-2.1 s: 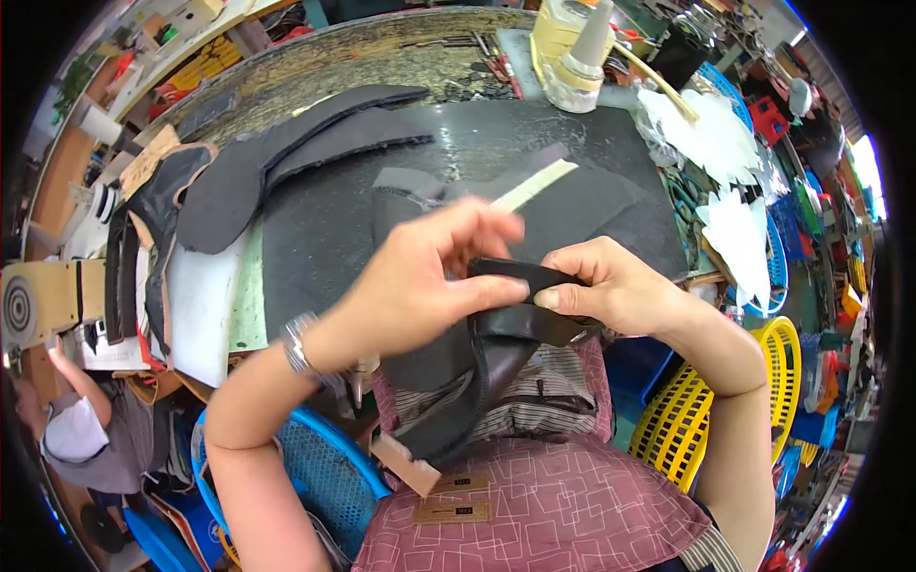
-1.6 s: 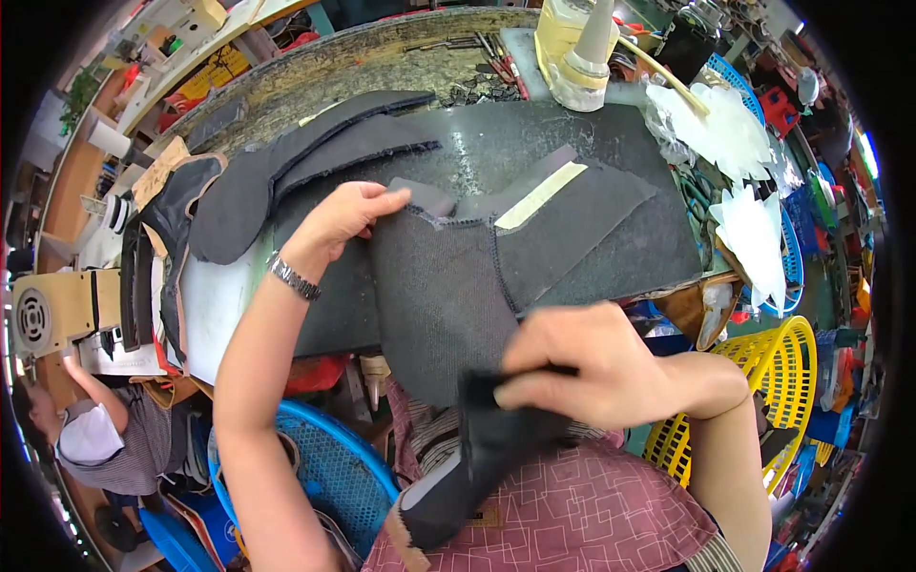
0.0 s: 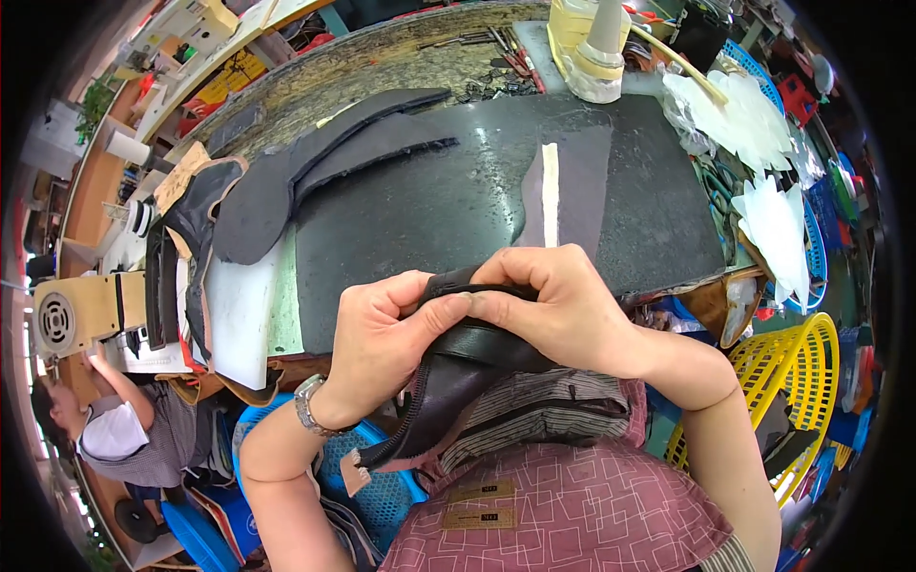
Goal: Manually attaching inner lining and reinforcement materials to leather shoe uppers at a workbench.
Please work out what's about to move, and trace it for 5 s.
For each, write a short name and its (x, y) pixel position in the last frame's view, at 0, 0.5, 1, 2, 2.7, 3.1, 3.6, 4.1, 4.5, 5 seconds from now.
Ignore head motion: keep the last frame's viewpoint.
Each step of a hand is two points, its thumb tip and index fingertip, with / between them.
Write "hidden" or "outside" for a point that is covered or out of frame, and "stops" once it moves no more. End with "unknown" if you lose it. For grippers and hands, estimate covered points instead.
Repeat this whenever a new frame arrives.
black leather shoe upper: (465, 357) (459, 372) (466, 387) (439, 397) (421, 376) (465, 368) (484, 349) (488, 332) (450, 339) (452, 343)
dark fur lining with grey backing: (561, 214) (516, 244) (481, 260) (485, 274) (459, 292) (438, 262) (411, 220) (480, 194) (532, 215) (489, 278)
left hand: (462, 302)/(460, 299) (455, 343)/(440, 317) (444, 362)/(424, 352) (409, 361)/(411, 334) (399, 350)/(416, 320) (416, 322)/(428, 288) (419, 331)/(422, 288) (411, 355)/(425, 329) (411, 324)/(427, 295) (443, 335)/(457, 306)
right hand: (473, 305)/(476, 293) (482, 330)/(490, 317) (529, 343)/(524, 327) (501, 406)/(457, 347) (491, 365)/(496, 343) (475, 304)/(503, 283) (493, 290)/(509, 263) (475, 366)/(495, 316) (496, 322)/(510, 291) (521, 304)/(528, 279)

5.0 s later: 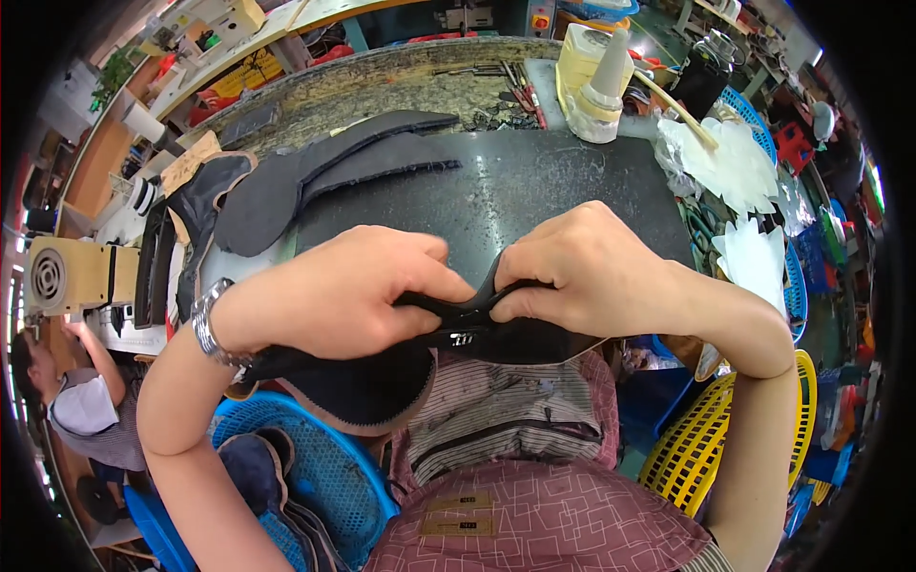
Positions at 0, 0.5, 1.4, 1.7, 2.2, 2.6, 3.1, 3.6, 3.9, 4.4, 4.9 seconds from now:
black leather shoe upper: (444, 343) (481, 357) (497, 329) (496, 330) (511, 341) (508, 253) (512, 234) (523, 243) (527, 230) (483, 202) (518, 168)
dark fur lining with grey backing: (484, 286) (492, 280) (508, 230) (517, 240) (501, 248) (584, 157) (602, 71) (599, 65) (565, 59) (534, 174) (489, 254)
left hand: (436, 334)/(452, 309) (450, 342)/(444, 319) (471, 296)/(469, 273) (483, 284)/(475, 265) (514, 283)/(506, 248) (447, 180)/(429, 154) (475, 170)/(437, 97) (522, 187)/(503, 147) (577, 164)/(552, 162) (461, 178)/(477, 147) (364, 260)/(403, 227)
right hand: (510, 312)/(518, 291) (528, 294)/(525, 275) (551, 259)/(566, 239) (543, 258)/(549, 236) (529, 259)/(528, 255) (751, 259)/(649, 233) (604, 191)/(598, 182) (613, 187)/(610, 156) (646, 130)/(665, 63) (633, 227)/(642, 216) (501, 332)/(465, 301)

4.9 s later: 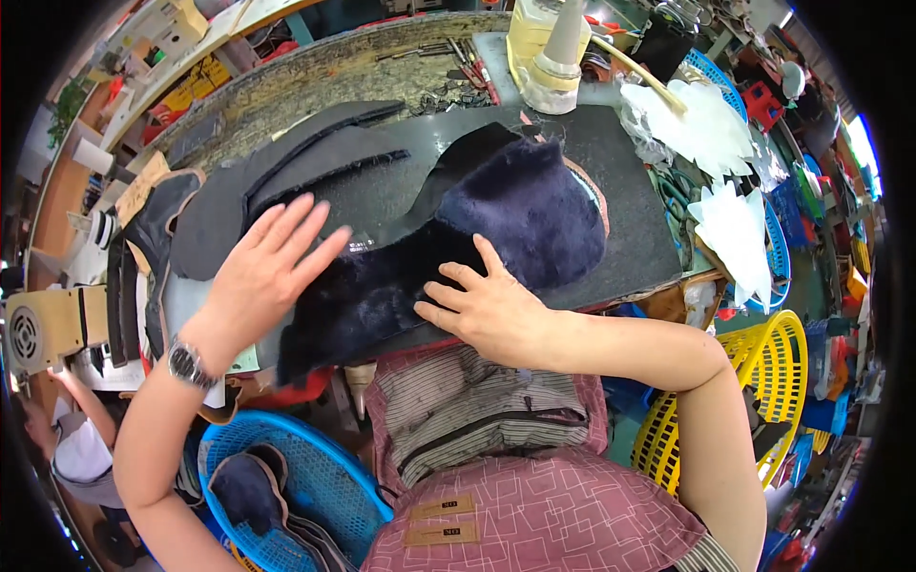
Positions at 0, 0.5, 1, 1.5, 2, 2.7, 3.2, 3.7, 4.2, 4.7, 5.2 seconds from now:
black leather shoe upper: (465, 154) (460, 148) (460, 148) (460, 148) (515, 173) (507, 165) (502, 171) (525, 287) (387, 231) (345, 345) (282, 18)
dark fur lining with grey backing: (444, 250) (432, 253) (440, 264) (498, 244) (495, 257) (493, 241) (478, 247) (400, 258) (401, 280) (372, 184) (365, 433)
left hand: (309, 279)/(343, 239) (508, 290)/(472, 205) (504, 281)/(507, 246) (498, 231)/(478, 195) (506, 253)/(507, 230) unknown
right hand: (467, 331)/(424, 304) (584, 265)/(570, 245) (516, 312)/(507, 273) (551, 278)/(537, 258) (607, 227)/(587, 223) (582, 203)/(569, 190) (517, 150)/(520, 114) (430, 223)/(458, 213) (413, 253)/(414, 223) (447, 263)/(438, 196) outside

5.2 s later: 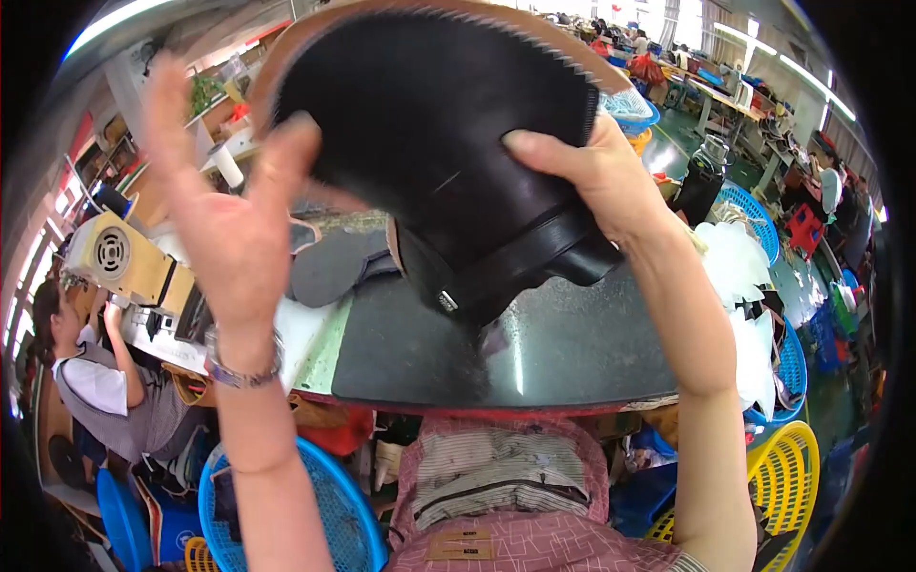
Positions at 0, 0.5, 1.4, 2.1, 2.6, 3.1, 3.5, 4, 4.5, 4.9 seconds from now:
black leather shoe upper: (451, 172) (396, 281) (231, 491) hidden hidden hidden hidden hidden hidden hidden
dark fur lining with grey backing: (479, 317) (412, 363) (217, 488) (283, 482) stops
black leather shoe upper: (260, 255) (260, 255) (260, 255) (265, 256) (215, 199) (488, 320) (517, 309) stops
white half-moon reinforcement piece: hidden hidden hidden hidden hidden hidden hidden (723, 350) (737, 341) (745, 355)
left hand: (316, 143)/(243, 96) (323, 252)/(321, 267) (243, 511)/(237, 500) (267, 300)/(256, 281) (205, 189)/(204, 173) (452, 379)/(474, 351) (649, 353)/(665, 327) (701, 349)/(710, 315) (724, 332)/(724, 316) (731, 340)/(734, 325)
right hand: (504, 146)/(490, 132) (525, 240)/(440, 244) (374, 350)/(377, 360) (407, 284)/(407, 259) (395, 286)/(395, 263) (710, 345)/(719, 331) (720, 378)/(734, 351) (725, 383)/(733, 362) (731, 343)/(737, 341) (746, 356)/(745, 361)

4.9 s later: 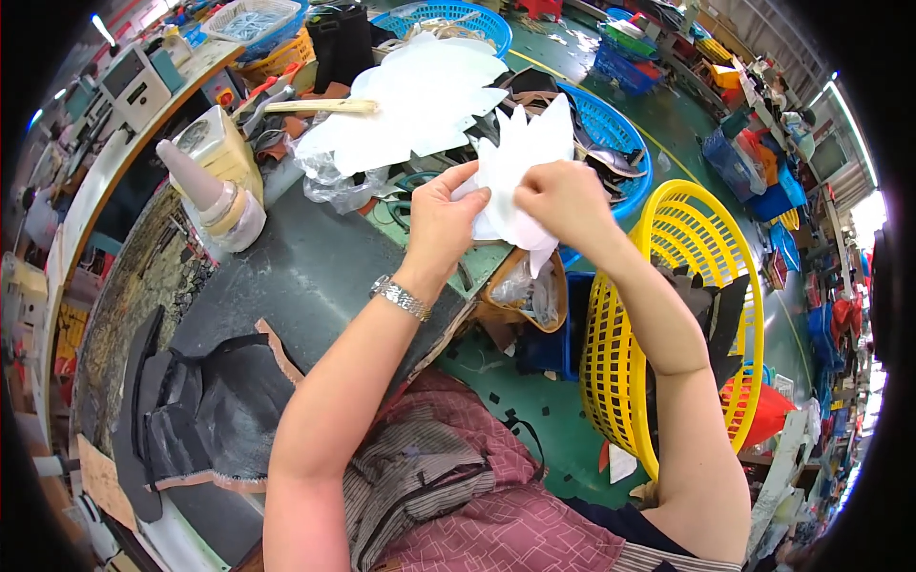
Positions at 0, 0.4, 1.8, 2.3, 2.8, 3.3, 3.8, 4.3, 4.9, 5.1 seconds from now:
black leather shoe upper: (215, 412) (215, 412) (215, 412) (215, 412) (203, 460) (283, 408) (298, 430) stops
white half-moon reinforcement piece: (527, 186) (734, 108) (210, 465) (279, 477) (272, 466) (347, 359) stops
white notched reinforcement piece: hidden hidden hidden hidden hidden hidden (367, 139) (459, 78) (187, 325) (194, 476)
stack of white half-moon pieces: (522, 160) (501, 167) hidden (489, 175) stops
left hand: (487, 191)/(479, 165) (435, 181)/(411, 155) (185, 482)/(195, 467) (270, 501)/(219, 489) (274, 507)/(258, 489) (309, 506)/(268, 469) (288, 360)/(259, 294) (422, 145)/(404, 122) (157, 362)/(177, 357) (174, 494)/(184, 484)
right hand: (526, 192)/(532, 194) (746, 135)/(738, 132) (383, 237)/(371, 186) (282, 426)/(286, 419) (337, 484)/(303, 485) (391, 243)/(369, 246) (402, 143)/(406, 128) (499, 57)/(496, 57) (239, 252)/(235, 232) (207, 433)/(213, 423)

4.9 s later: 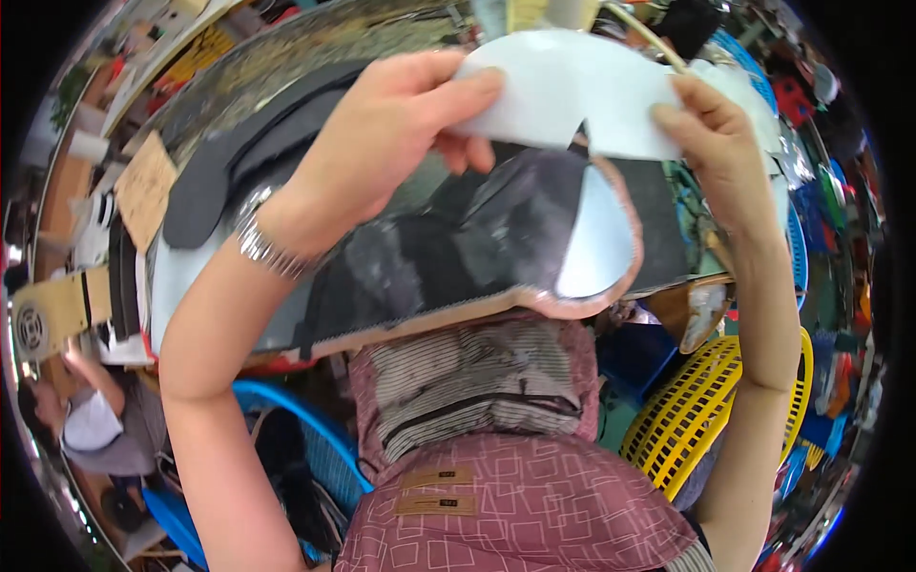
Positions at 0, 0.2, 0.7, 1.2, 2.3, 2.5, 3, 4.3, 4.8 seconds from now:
white notched reinforcement piece: (572, 93) (357, 234) (395, 292) (396, 291) (394, 313) stops
left hand: (501, 83)/(508, 102) (292, 239)/(310, 235) (346, 298)/(335, 252) (400, 345)/(397, 293) (366, 257)/(358, 226) (359, 254)/(357, 246) (350, 252)/(349, 236) (355, 251)/(359, 244) (289, 201)/(283, 202)
right hand: (670, 104)/(650, 83) (447, 199)/(441, 196) (436, 259)/(443, 254) (447, 287)/(447, 258) (380, 246)/(380, 224) (380, 244)/(383, 237) (411, 374)/(425, 350) (415, 351)/(403, 320) (412, 345)/(399, 321)

